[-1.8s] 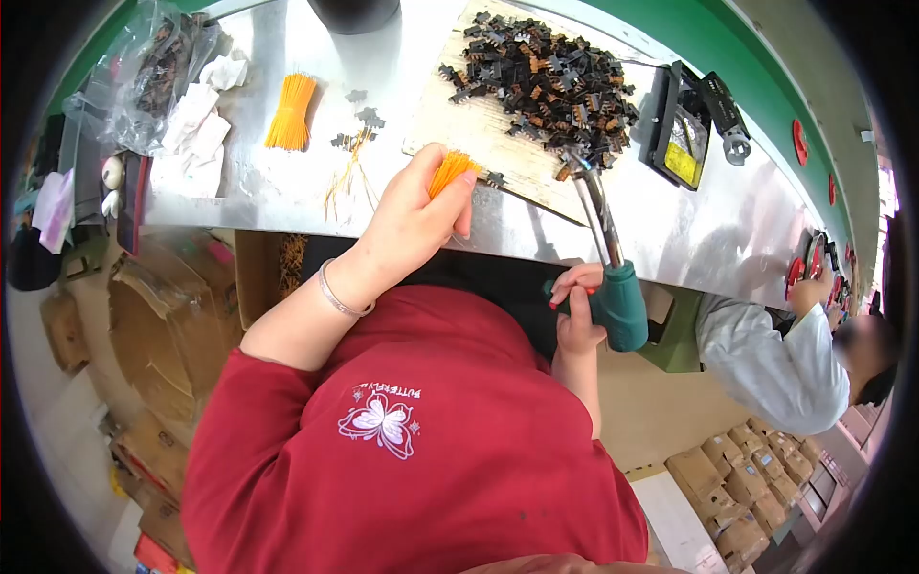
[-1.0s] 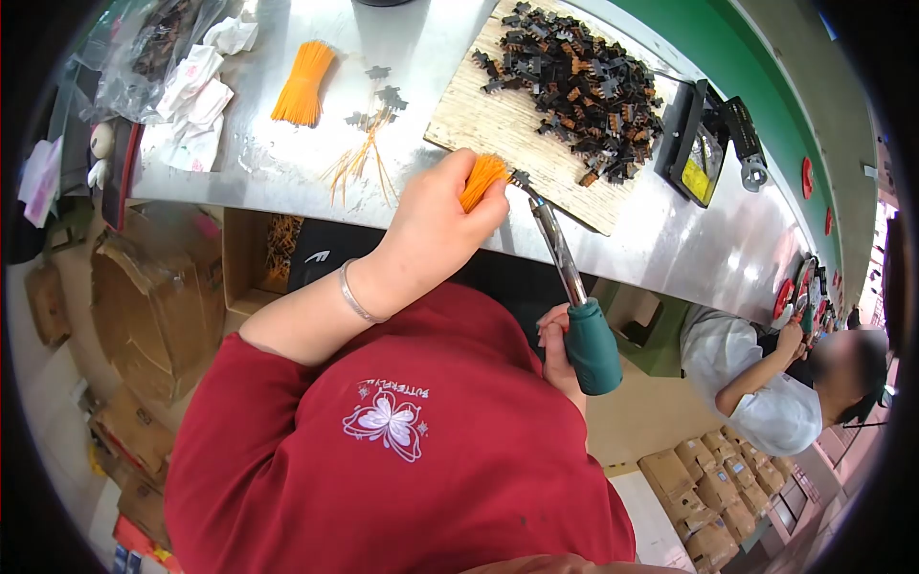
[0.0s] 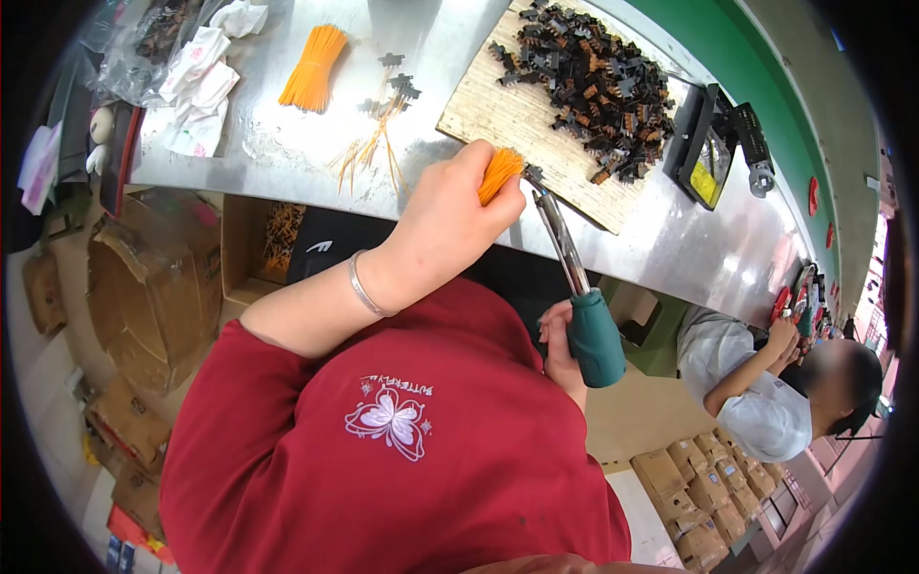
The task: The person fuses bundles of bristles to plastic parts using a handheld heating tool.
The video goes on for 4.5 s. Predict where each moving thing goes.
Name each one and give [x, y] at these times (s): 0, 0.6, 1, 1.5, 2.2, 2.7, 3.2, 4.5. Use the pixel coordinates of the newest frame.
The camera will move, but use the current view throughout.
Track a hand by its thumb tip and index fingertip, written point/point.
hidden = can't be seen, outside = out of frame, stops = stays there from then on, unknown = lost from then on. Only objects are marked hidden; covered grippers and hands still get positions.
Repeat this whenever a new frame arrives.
green soldering gun: [590, 314] [587, 313] [591, 319] [594, 319] [588, 312] [639, 322] [612, 303] [690, 273]
right hand: [548, 313]/[547, 317] [545, 313]/[545, 312] [549, 313]/[548, 315] [552, 315]/[550, 318] [546, 314]/[547, 312] [598, 310]/[597, 310] [571, 307]/[567, 305] [656, 276]/[657, 264]

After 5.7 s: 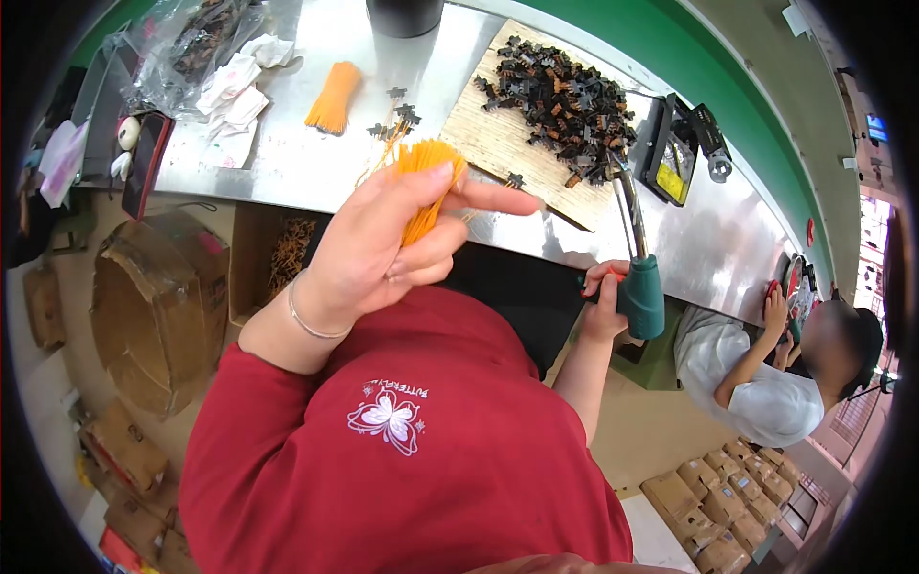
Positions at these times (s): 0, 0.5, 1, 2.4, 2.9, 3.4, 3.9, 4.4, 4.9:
green soldering gun: [642, 280] [632, 291] stops
bundle of orange bristles: [428, 184] [275, 168] [296, 194] [296, 189] [296, 190] [311, 185] [311, 181] [300, 176] [352, 172]
left hand: [434, 160]/[470, 185] [290, 160]/[293, 165] [308, 187]/[316, 158] [294, 199]/[297, 146] [296, 197]/[296, 145] [314, 192]/[314, 139] [313, 189]/[316, 138] [303, 186]/[312, 144] [398, 176]/[389, 155]
right hand: [607, 270]/[611, 262] [601, 276]/[599, 270] [598, 277]/[597, 269] [601, 276]/[595, 270] [599, 276]/[599, 268] [599, 275]/[596, 268] [598, 277]/[594, 271] stops

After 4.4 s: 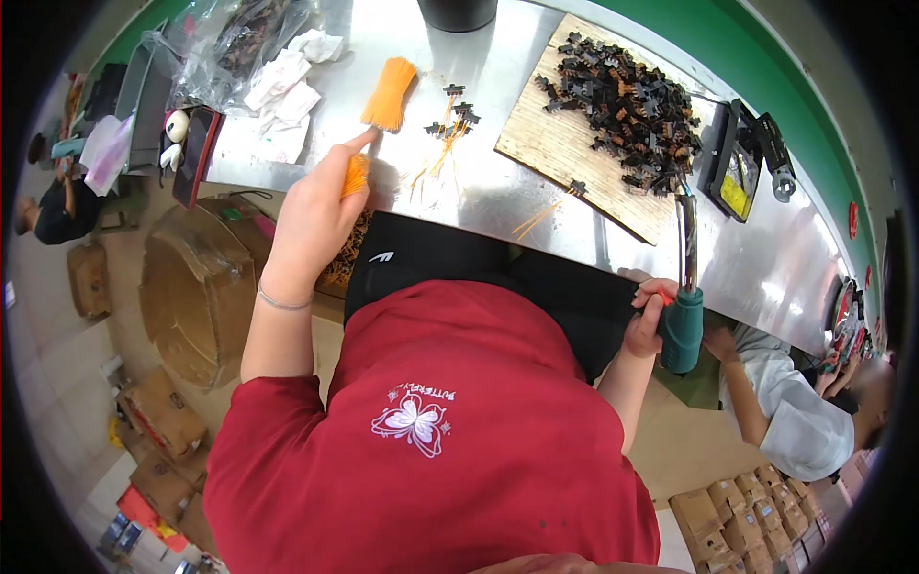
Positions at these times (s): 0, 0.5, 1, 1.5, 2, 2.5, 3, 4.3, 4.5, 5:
bundle of orange bristles: [355, 175] [406, 176] [535, 213] [475, 153] [522, 111] [547, 125] [565, 175] [548, 177] [550, 185] [537, 194]
small black plastic part: [577, 188] [577, 188] [575, 188] [511, 126] [506, 127] [500, 128] stops
small black plastic part: hidden hidden [559, 107] [559, 107] [559, 107] [567, 134] [583, 188] [576, 183] stops
left hand: [358, 185]/[366, 142] [456, 182]/[446, 159] [553, 221]/[547, 202] [505, 156]/[491, 157] [540, 113]/[535, 100] [563, 136]/[541, 123] [577, 193]/[569, 174] [565, 183]/[571, 188] [564, 172]/[584, 201] [548, 174]/[564, 193]

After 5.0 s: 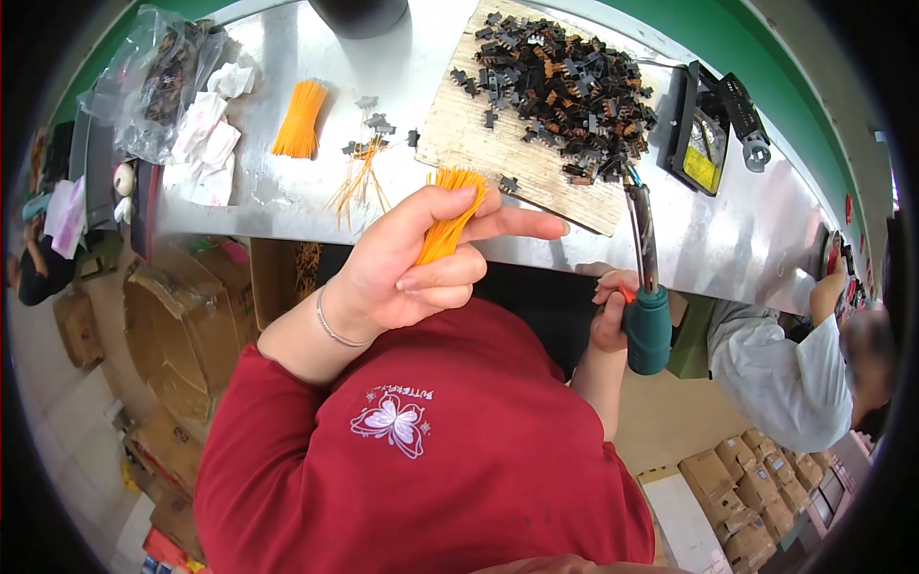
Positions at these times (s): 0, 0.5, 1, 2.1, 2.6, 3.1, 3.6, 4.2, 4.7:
green soldering gun: [649, 309] [651, 310] [651, 305] [653, 309] [654, 298] [646, 284] [645, 282] [655, 277] [660, 266]
bundle of orange bristles: [451, 212] [431, 213] [417, 214] [422, 199] [453, 194] [466, 196] [465, 194] [462, 190] [458, 189]
left hand: [463, 187]/[480, 207] [440, 184]/[462, 210] [422, 183]/[430, 219] [457, 207]/[460, 205] [479, 201]/[461, 197] [479, 200]/[474, 196] [485, 200]/[468, 198] [478, 194]/[468, 190] [475, 197]/[457, 193]
right hand: [610, 291]/[621, 272] [613, 291]/[622, 272] [614, 291]/[620, 276] [615, 294]/[611, 282] [611, 297]/[614, 290] [602, 293]/[610, 272] [601, 291]/[609, 271] [612, 285]/[611, 275] [618, 278]/[619, 269]

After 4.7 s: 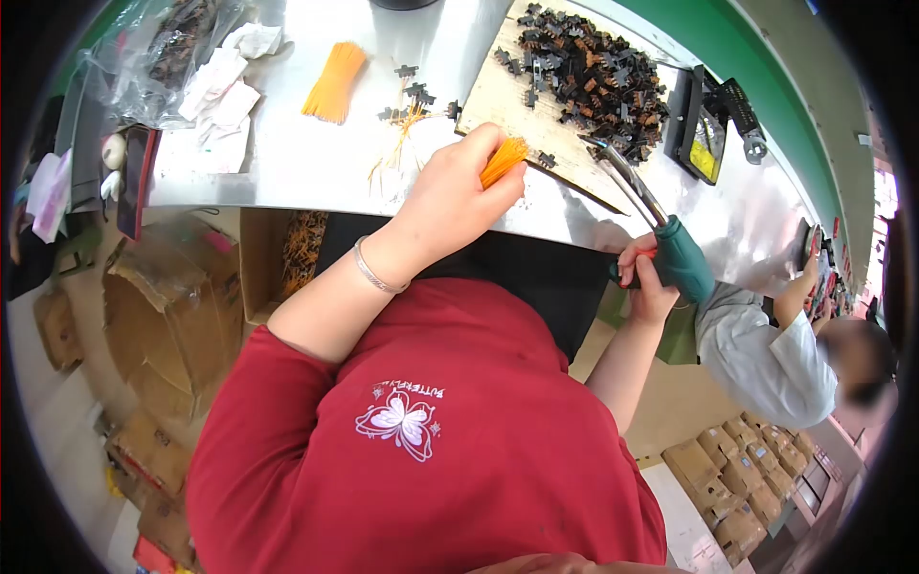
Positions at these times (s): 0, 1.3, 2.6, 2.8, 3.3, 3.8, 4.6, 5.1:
green soldering gun: [675, 243] [652, 257] [658, 251] stops
right hand: [639, 254]/[636, 246] [619, 267]/[621, 254] [620, 267]/[626, 249] [624, 266]/[625, 249] [617, 264]/[619, 251] [625, 266]/[624, 253] [626, 266]/[625, 252] [623, 265]/[630, 269]

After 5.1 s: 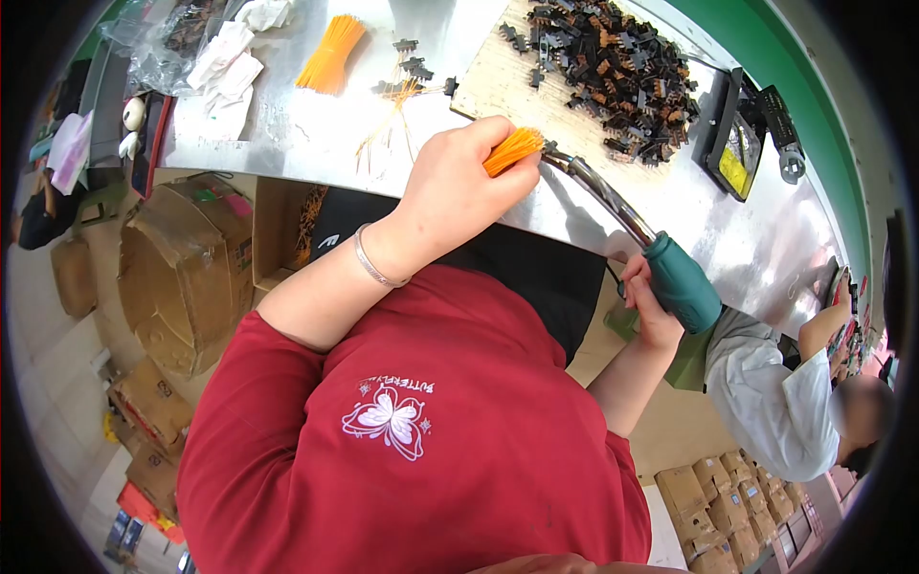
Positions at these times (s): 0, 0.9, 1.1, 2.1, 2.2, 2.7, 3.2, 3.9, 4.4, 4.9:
green soldering gun: [672, 263] [675, 261] [678, 261] [688, 240] [689, 236] [705, 239] [701, 242] [709, 244] [710, 243] [717, 244]
bundle of orange bristles: [513, 151] [515, 152] [516, 151] [488, 158] [489, 159] [482, 155] [522, 157] [472, 123] [531, 87] [544, 145]
small black plastic part: [550, 148] [550, 148] [550, 148] [550, 148] [550, 148] [550, 148] [553, 152] [509, 103] [488, 82] [466, 61]
left hand: [526, 160]/[511, 158] [531, 160]/[509, 159] [533, 160]/[510, 159] [515, 165]/[502, 163] [515, 165]/[502, 163] [508, 172]/[491, 168] [540, 166]/[523, 170] [502, 129]/[485, 135] [522, 93]/[538, 62] [553, 155]/[555, 137]
right hand: [629, 276]/[636, 282] [629, 274]/[636, 276] [634, 274]/[637, 270] [653, 262]/[654, 261] [654, 262]/[655, 259] [674, 258]/[669, 244] [667, 258]/[667, 240] [676, 260]/[672, 245] stops

